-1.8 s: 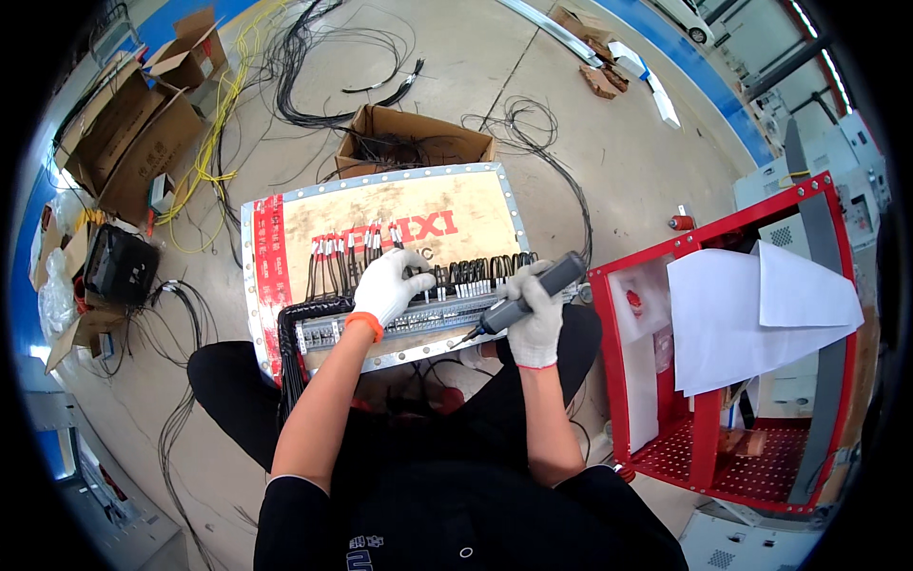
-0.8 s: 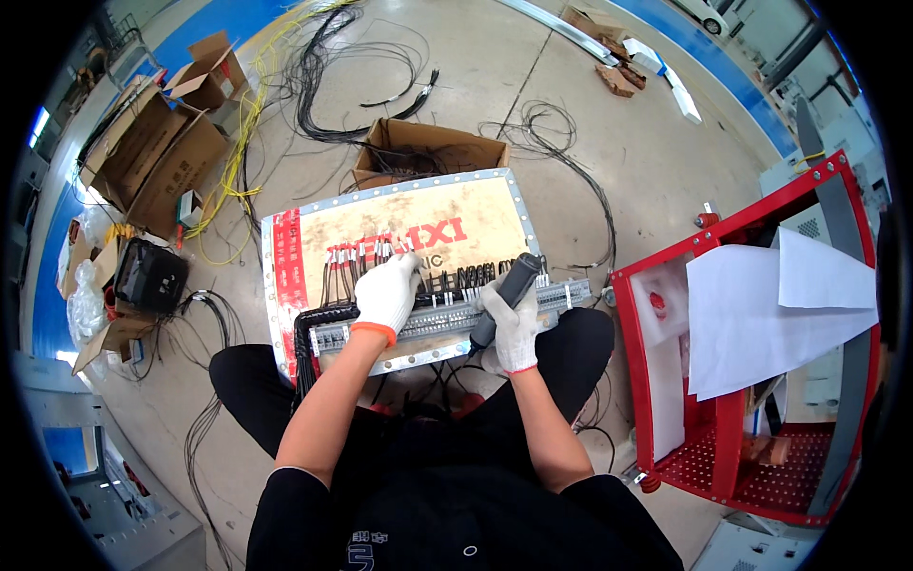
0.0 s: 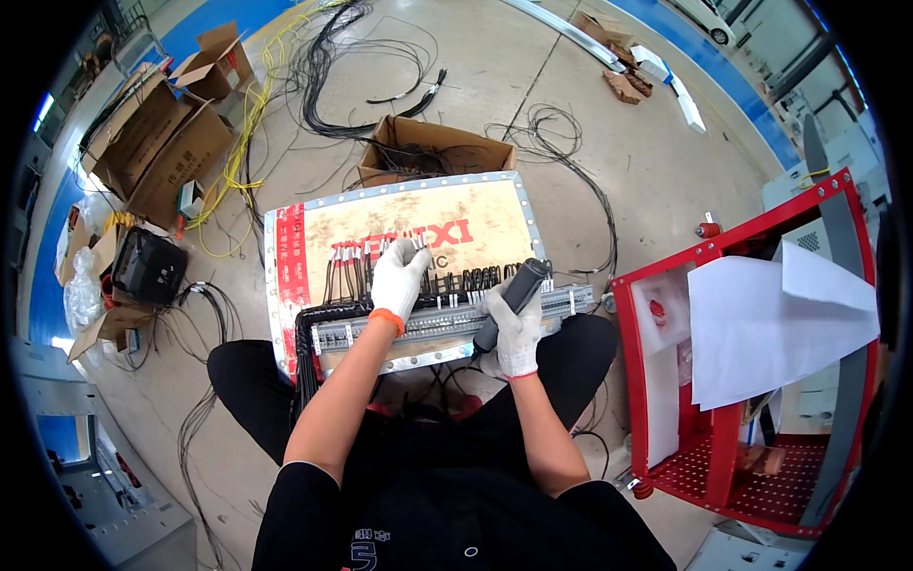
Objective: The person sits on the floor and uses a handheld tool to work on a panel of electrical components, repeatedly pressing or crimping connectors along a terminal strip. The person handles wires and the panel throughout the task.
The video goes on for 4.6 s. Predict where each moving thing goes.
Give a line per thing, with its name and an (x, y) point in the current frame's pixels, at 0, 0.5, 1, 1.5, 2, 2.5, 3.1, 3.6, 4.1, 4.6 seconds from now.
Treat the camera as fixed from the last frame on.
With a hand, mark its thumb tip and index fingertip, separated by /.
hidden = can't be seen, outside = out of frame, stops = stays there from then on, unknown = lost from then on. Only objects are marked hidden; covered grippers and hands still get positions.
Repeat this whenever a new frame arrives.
dark grey electric screwdriver: (509, 303) (511, 303) (509, 303) (510, 302) (510, 303) (510, 303) (507, 306) (507, 305) (508, 305) (524, 316)
black wire with white sleeve: (425, 258) (421, 266) (430, 293) stops
left hand: (426, 252)/(421, 250) (423, 253)/(422, 257) (438, 296)/(430, 301) (436, 298)/(421, 303) (436, 295)/(422, 293) (439, 296)/(424, 297) (439, 283)/(430, 305) (429, 284)/(423, 291) (434, 287)/(429, 282) (432, 290)/(426, 292)
right hand: (492, 294)/(504, 289) (492, 293)/(504, 289) (490, 294)/(504, 288) (489, 295)/(503, 289) (489, 295)/(503, 289) (487, 295)/(502, 289) (485, 297)/(500, 291) (487, 297)/(500, 290) (486, 297)/(500, 290) (500, 313)/(533, 289)

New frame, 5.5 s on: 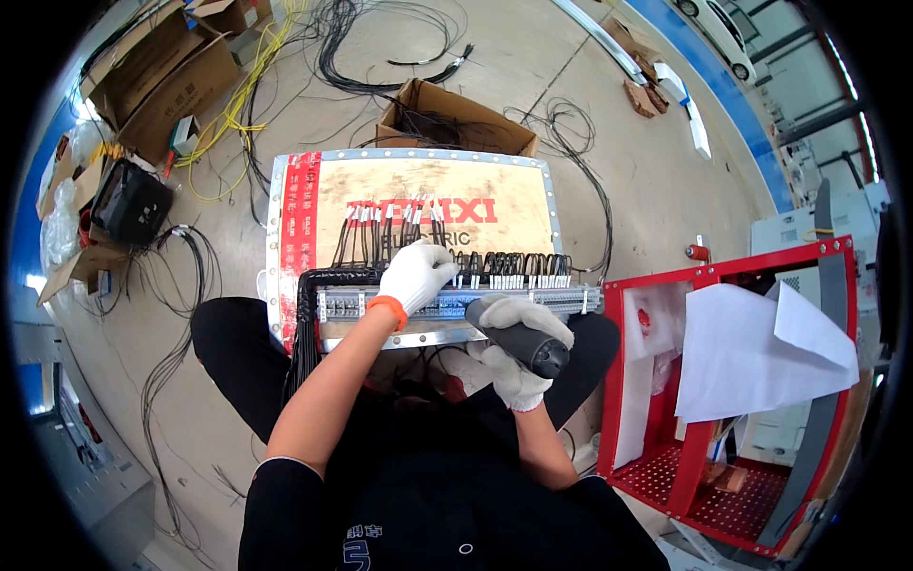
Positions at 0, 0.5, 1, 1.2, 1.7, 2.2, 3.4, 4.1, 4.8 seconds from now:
dark grey electric screwdriver: (519, 338) (522, 329) (520, 328) (519, 328) (527, 316) (534, 292) stops
black wire with white sleeve: hidden hidden hidden hidden hidden hidden (445, 239) (450, 268) (445, 271)
left hand: (454, 268)/(450, 268) (458, 273)/(452, 273) (459, 273)/(451, 274) (458, 272)/(451, 272) (459, 269)/(450, 272) (435, 215)/(434, 203) (440, 205)/(450, 221) (450, 271)/(443, 266) (447, 266)/(436, 268)
right hand: (477, 351)/(515, 311) (483, 343)/(531, 306) (473, 335)/(521, 303) (470, 336)/(516, 304) (483, 325)/(518, 293) (534, 282)/(545, 271) (529, 282)/(538, 270) stops

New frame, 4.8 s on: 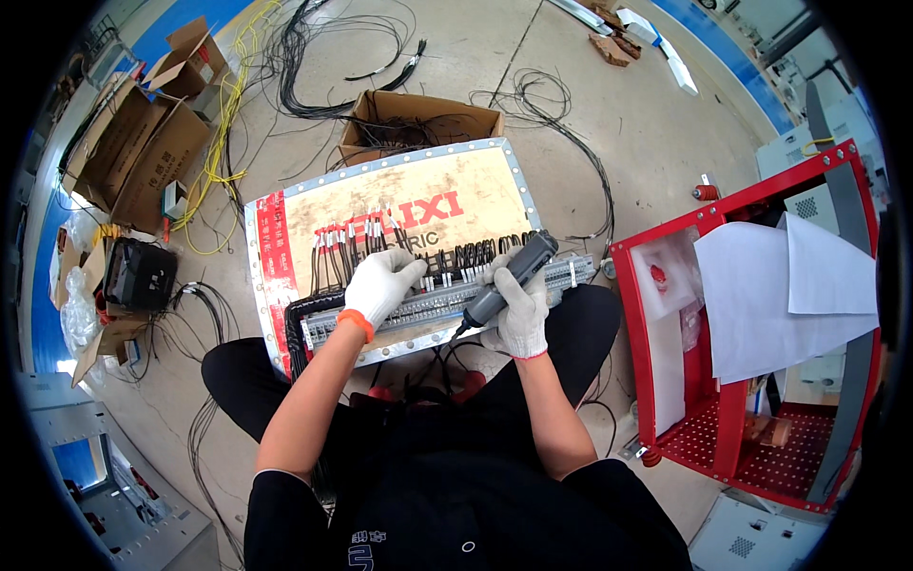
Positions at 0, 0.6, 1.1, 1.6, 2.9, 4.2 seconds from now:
dark grey electric screwdriver: (508, 280) (528, 284) (481, 333) (470, 346) (466, 348) (511, 283)
left hand: (423, 269)/(416, 273) (421, 271)/(413, 269) (423, 272)/(416, 269) (427, 269)/(423, 268) (431, 272)/(425, 272) (402, 233)/(414, 236)
right hand: (501, 272)/(509, 255) (514, 282)/(538, 256) (442, 344)/(483, 303) (432, 363)/(479, 321) (416, 345)/(443, 319) (501, 268)/(512, 261)

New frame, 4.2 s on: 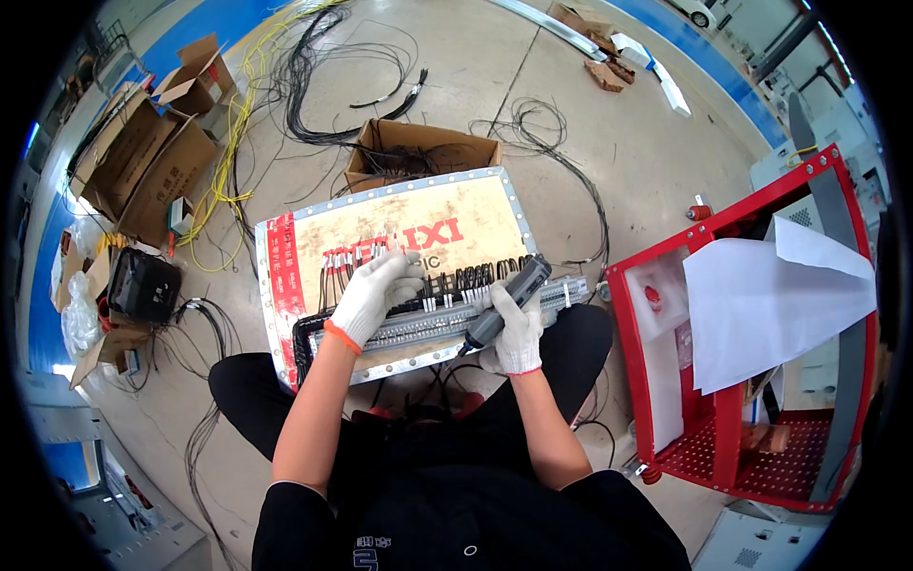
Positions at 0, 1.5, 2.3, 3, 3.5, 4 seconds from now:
black wire with white sleeve: (415, 271) (411, 285) (407, 282) (414, 294) (418, 298) (418, 300)
left hand: (404, 257)/(415, 260) (414, 299)/(405, 293) (394, 254)/(405, 285) (416, 283)/(415, 289) (418, 294)/(412, 294) (419, 293)/(412, 299)
right hand: (497, 288)/(507, 283) (493, 291)/(504, 282) (493, 293)/(503, 283) (491, 293)/(504, 284) (492, 293)/(502, 285) (484, 320)/(514, 289)

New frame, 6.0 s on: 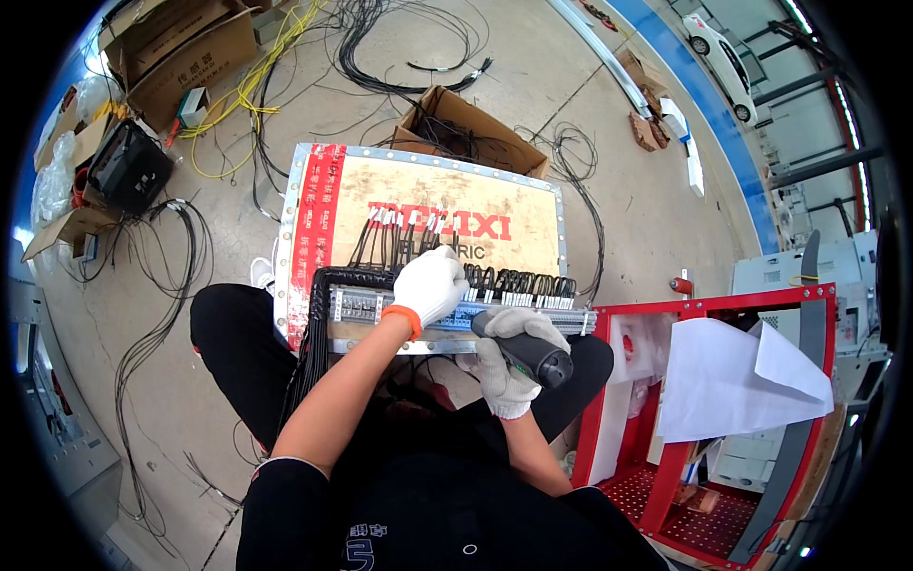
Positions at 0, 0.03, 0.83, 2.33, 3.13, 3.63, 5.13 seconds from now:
dark grey electric screwdriver: (525, 351) (525, 351) (549, 317) (537, 312) stops
left hand: (464, 285)/(455, 285) (464, 285)/(455, 285) (460, 268)/(449, 267) (461, 248)/(456, 243) (456, 262)/(455, 256) (447, 267)/(440, 258) (451, 270)/(444, 268)
right hand: (476, 342)/(522, 328) (476, 343)/(522, 328) (558, 297)/(564, 294) (537, 294)/(545, 292) stops

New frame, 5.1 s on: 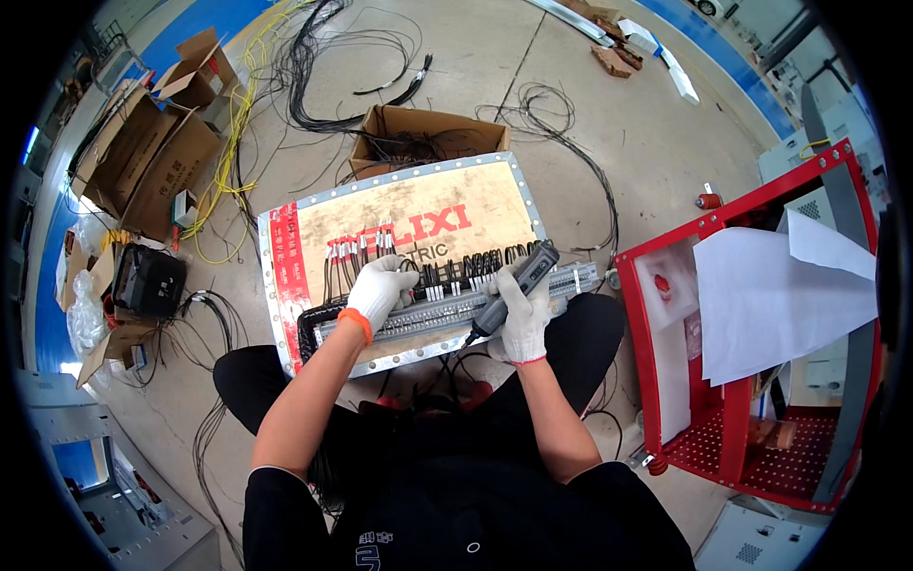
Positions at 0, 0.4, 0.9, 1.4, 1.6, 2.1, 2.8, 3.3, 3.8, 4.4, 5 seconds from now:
dark grey electric screwdriver: (514, 290) (514, 289) (514, 290) (514, 291) (514, 291) (513, 292) (525, 290) (498, 316) (478, 344) (468, 332) (471, 335)
left hand: (420, 276)/(414, 276) (407, 247)/(420, 276) (412, 270)/(417, 273) (423, 274)/(422, 280) (424, 273)/(419, 276) (424, 282)/(416, 280) (427, 282)/(419, 290) (425, 280)/(418, 290) (424, 280)/(415, 287) (432, 285)/(423, 288) (433, 281)/(422, 283)
right hand: (503, 273)/(513, 268) (504, 275)/(515, 267) (504, 275)/(516, 266) (503, 275)/(516, 267) (502, 275)/(516, 266) (502, 276)/(515, 266) (525, 277)/(530, 258) (471, 319)/(503, 285) (439, 346)/(485, 317) (435, 342)/(472, 307) (440, 345)/(478, 307)

